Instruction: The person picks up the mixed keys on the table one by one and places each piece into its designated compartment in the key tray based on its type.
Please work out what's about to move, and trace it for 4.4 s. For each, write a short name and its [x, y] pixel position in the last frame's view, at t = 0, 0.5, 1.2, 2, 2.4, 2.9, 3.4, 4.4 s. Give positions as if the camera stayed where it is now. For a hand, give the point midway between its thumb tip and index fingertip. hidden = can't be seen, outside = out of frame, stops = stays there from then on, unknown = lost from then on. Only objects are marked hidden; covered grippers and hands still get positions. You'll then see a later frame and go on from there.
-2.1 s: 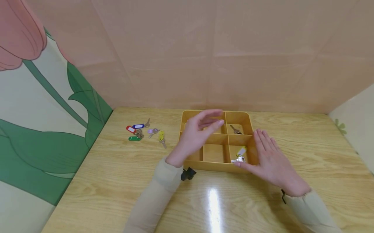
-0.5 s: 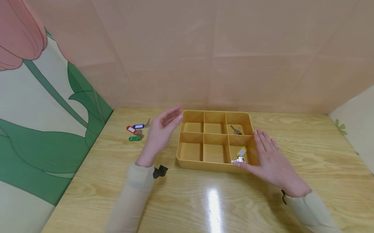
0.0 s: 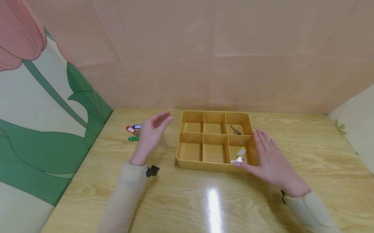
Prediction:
left hand: [178, 114] [173, 116] [168, 123] [168, 133] [170, 135] [169, 135] [167, 133] [172, 133]

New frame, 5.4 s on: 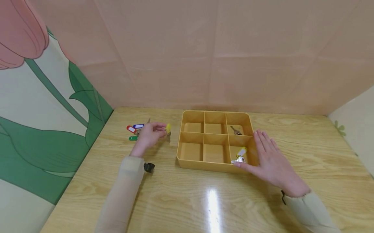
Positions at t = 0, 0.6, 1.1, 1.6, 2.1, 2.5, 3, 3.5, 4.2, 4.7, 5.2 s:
key with yellow tag: [169, 131] [169, 129] [169, 126] [170, 123] [170, 121] [172, 120] [175, 119] [180, 120] [188, 120] [197, 120] [205, 120]
left hand: [173, 129] [173, 127] [174, 124] [174, 121] [174, 119] [176, 118] [178, 117] [183, 118] [193, 117] [202, 118] [210, 118]

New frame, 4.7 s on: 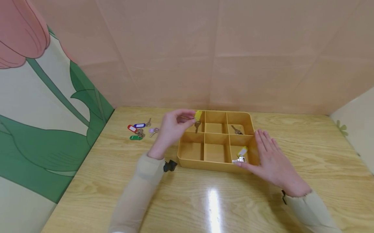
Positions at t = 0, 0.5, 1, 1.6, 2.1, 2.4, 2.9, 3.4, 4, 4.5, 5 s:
key with yellow tag: [198, 120] [206, 120] [214, 121] [221, 123] [228, 126] [233, 128] [237, 132] [240, 137] [241, 140] [240, 152] [240, 152]
left hand: [203, 117] [211, 117] [219, 118] [226, 120] [234, 124] [239, 126] [243, 130] [246, 135] [247, 138] [248, 134] [247, 132]

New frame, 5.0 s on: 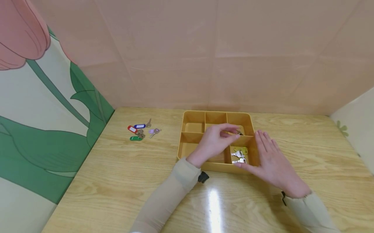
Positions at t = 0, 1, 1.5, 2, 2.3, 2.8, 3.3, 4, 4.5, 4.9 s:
left hand: [247, 132] [236, 126] [222, 121] [208, 118] [200, 117] [189, 117] [185, 118] [177, 119] [169, 119] [161, 119]

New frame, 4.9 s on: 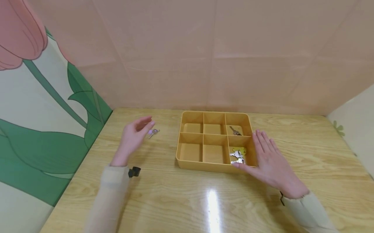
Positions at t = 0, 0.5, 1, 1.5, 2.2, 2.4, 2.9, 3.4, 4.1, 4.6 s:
left hand: [160, 120] [151, 120] [141, 121] [140, 127] [140, 134] [140, 135] [140, 138] [141, 142] [140, 141] [140, 137]

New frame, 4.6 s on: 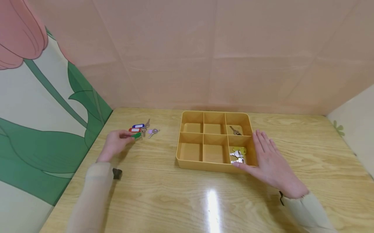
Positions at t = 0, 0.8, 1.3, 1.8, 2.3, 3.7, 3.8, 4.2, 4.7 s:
key with green tag: [139, 135] [141, 130] [145, 127] [151, 126] [158, 124] [175, 116] [176, 116] [179, 115] [185, 113]
left hand: [140, 137] [142, 131] [147, 128] [152, 126] [159, 125] [176, 116] [177, 116] [180, 114] [187, 114]

